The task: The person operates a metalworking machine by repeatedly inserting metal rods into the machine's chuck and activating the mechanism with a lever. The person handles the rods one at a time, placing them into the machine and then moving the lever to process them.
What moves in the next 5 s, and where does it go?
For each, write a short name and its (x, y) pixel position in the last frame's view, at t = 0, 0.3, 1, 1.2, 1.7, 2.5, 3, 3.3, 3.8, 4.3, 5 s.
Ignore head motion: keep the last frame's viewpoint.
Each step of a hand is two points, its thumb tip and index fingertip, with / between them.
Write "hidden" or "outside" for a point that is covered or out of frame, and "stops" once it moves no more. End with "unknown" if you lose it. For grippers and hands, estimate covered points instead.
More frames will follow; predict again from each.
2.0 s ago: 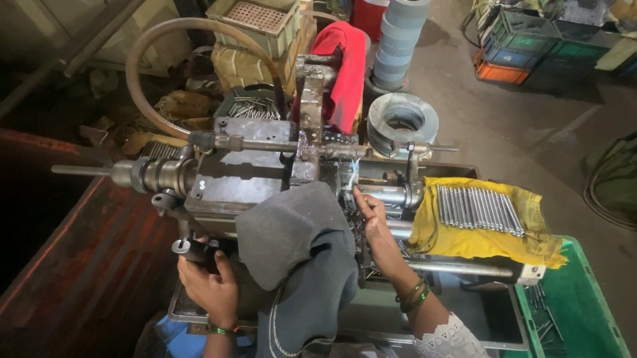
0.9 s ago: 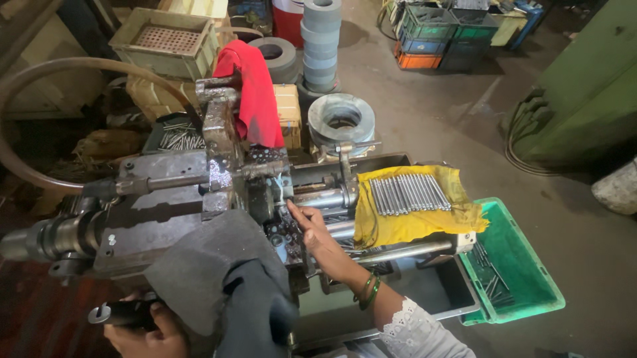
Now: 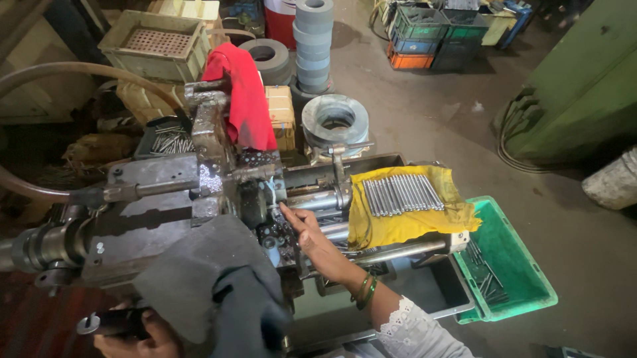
left hand: (133, 309)/(109, 316) (142, 311)/(111, 317) (143, 310)/(109, 317) (144, 309)/(110, 317) (147, 308)/(111, 317) (147, 307)/(110, 318) (148, 310)/(112, 316) (149, 307)/(114, 316) (151, 306)/(117, 313) (149, 305)/(117, 314) (151, 307)/(121, 311)

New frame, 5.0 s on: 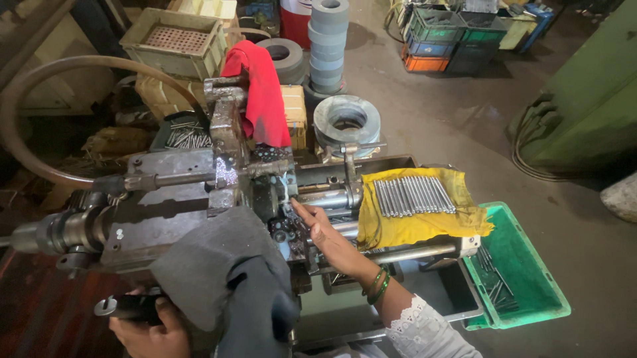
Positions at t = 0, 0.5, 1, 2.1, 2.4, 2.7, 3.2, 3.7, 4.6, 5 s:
right hand: (315, 226)/(293, 203) (316, 227)/(293, 202) (315, 228)/(293, 202) (394, 185)/(399, 178) (394, 186)/(400, 175) (398, 188)/(405, 177) (369, 185)/(371, 171) (374, 185)/(375, 179) (371, 189)/(372, 183) (370, 189)/(372, 184)

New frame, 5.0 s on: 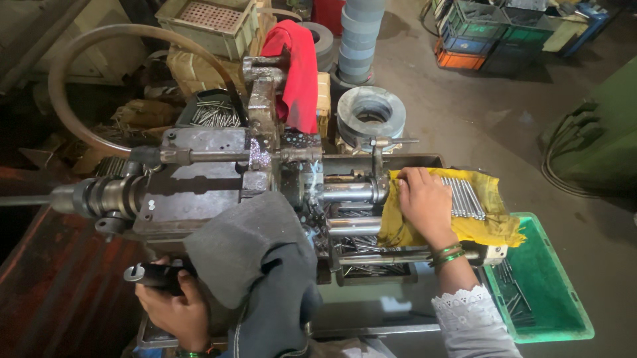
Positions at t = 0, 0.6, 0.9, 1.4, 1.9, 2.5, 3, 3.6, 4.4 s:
thin steel rod: hidden hidden hidden (371, 187) (317, 188) (350, 190) (326, 191) (317, 188) hidden
right hand: (400, 182)/(402, 177) (400, 183)/(406, 176) (400, 184)/(405, 176) (374, 196)/(373, 181) (316, 189)/(321, 195) (364, 185)/(360, 187) (343, 190)/(337, 185) (338, 208)/(319, 188) (339, 217)/(320, 191)

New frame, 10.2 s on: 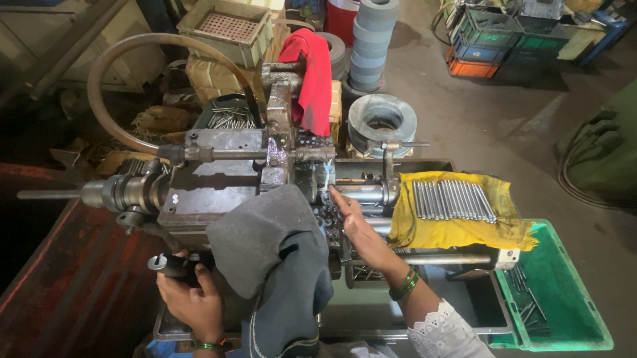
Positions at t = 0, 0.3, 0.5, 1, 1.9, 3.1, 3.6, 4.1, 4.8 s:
thin steel rod: hidden hidden hidden hidden hidden hidden hidden (410, 193) (366, 190)
right hand: (350, 218)/(333, 189) (352, 218)/(334, 190) (351, 217)/(332, 190) (351, 217)/(333, 190) (354, 209)/(340, 189) (415, 189)/(420, 181) (416, 188)/(424, 179) (404, 199)/(410, 183) (377, 198)/(373, 189)

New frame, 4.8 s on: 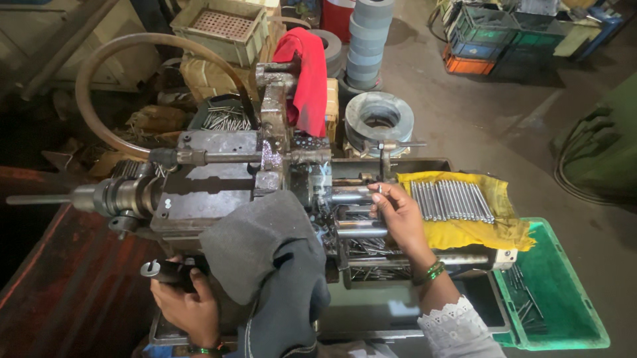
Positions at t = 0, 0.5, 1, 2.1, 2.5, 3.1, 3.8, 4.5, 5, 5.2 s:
thin steel rod: (364, 190) (362, 190) (327, 192) (357, 188) (337, 193) (328, 193) (324, 192) hidden hidden hidden
right hand: (375, 198)/(371, 189) (374, 196)/(370, 189) (333, 192)/(338, 197) (371, 186)/(366, 185) (358, 190)/(350, 186) (347, 195)/(332, 185) (350, 214)/(329, 192) (348, 220)/(328, 195) stops

